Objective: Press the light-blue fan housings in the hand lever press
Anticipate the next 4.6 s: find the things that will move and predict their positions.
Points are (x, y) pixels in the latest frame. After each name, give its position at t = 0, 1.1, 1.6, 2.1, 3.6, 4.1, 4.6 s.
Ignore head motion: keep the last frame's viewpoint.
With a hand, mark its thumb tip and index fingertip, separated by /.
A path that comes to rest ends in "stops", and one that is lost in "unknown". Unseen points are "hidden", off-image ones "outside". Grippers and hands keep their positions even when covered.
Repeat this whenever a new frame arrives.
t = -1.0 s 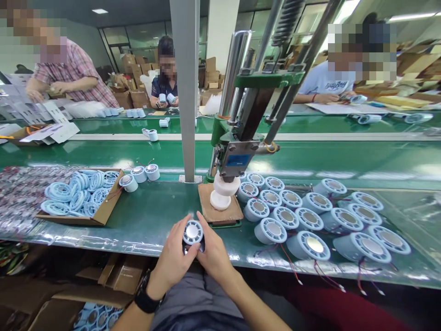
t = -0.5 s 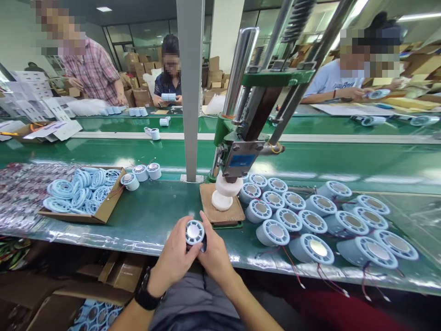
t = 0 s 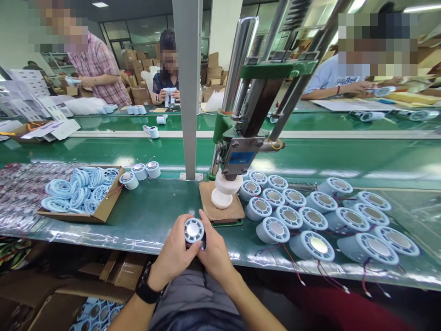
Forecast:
press lever with red knob: (310, 60) (304, 54) hidden hidden (319, 46) stops
light-blue fan housing: (194, 232) (208, 192) (224, 196) (220, 198) (237, 231) outside (410, 223)
light-blue fan housing: (152, 169) (152, 169) (152, 169) (137, 177) (182, 204) stops
left hand: (196, 240)/(194, 218) (221, 198)/(215, 181) (210, 201)/(202, 175) (158, 179)/(166, 172) (108, 170)/(107, 176) unknown

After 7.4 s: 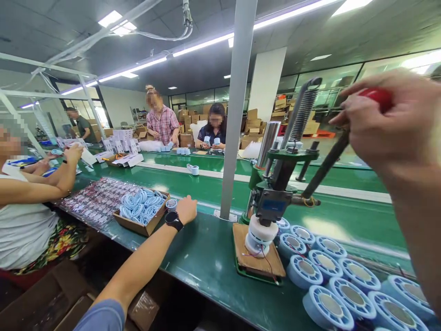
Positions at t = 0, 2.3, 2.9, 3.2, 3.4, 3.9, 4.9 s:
press lever with red knob: (334, 152) (334, 143) (334, 143) (334, 143) (334, 143) (334, 143) hidden
light-blue fan housing: (172, 205) (172, 205) (222, 275) (224, 270) (224, 270) (221, 271) (258, 244)
light-blue slotted ring cover: hidden (198, 251) (200, 250) (223, 269) (224, 269) (222, 268) hidden
left hand: (196, 210)/(194, 207) (198, 258)/(203, 239) (204, 261)/(204, 238) (218, 277)/(233, 250) (217, 278)/(228, 251) (224, 277)/(224, 254) (199, 210)/(199, 198)
right hand: (363, 100)/(349, 108) (295, 295)/(294, 267) (217, 282)/(221, 253) (224, 285)/(228, 250) (224, 286)/(230, 250) (243, 280)/(235, 247) unknown

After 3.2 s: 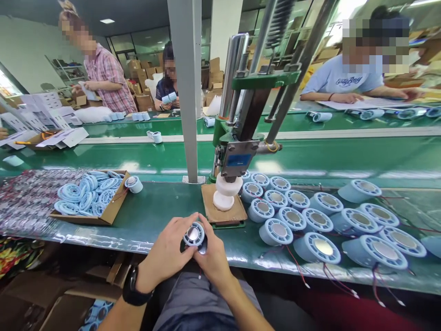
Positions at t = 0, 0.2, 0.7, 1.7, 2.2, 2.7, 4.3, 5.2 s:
press lever with red knob: (303, 64) (303, 64) (303, 64) hidden hidden (303, 63) (299, 77) (299, 77)
light-blue fan housing: (194, 235) (194, 235) (192, 235) (224, 201) (224, 201) (224, 201) hidden hidden
light-blue fan housing: (134, 185) (134, 185) (134, 185) (134, 185) (172, 201) (184, 215) (184, 215) (199, 234)
light-blue slotted ring cover: hidden hidden hidden hidden hidden hidden (167, 227) (199, 233)
left hand: (189, 244)/(201, 215) (188, 244)/(197, 216) (195, 240)/(194, 218) (163, 183)/(161, 169) (178, 203)/(185, 194) (91, 190)/(92, 187) (171, 232)/(171, 218) (196, 242)/(200, 214)
right hand: (196, 245)/(196, 215) (197, 246)/(198, 214) (212, 240)/(201, 214) unknown

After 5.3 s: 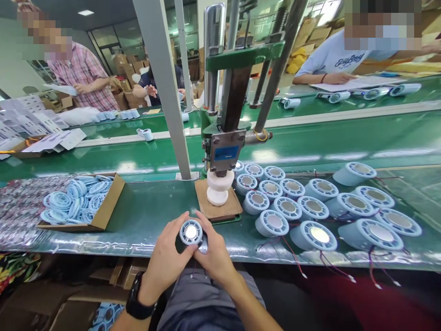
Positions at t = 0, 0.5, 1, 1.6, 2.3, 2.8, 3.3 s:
press lever with red knob: (281, 57) (281, 57) (281, 57) (283, 26) (280, 36) stops
light-blue fan housing: (191, 234) (192, 234) (190, 234) (186, 209) (218, 190) (216, 192) (216, 194)
light-blue slotted ring cover: (191, 232) (192, 232) (190, 232) (186, 206) hidden hidden hidden
left hand: (188, 242)/(190, 214) (190, 244)/(191, 216) (191, 242)/(185, 218) (192, 216)/(187, 198) (228, 194)/(223, 180) (225, 201)/(214, 174) (202, 217)/(202, 200)
right hand: (195, 245)/(194, 213) (196, 246)/(201, 206) (195, 243)/(194, 210) unknown

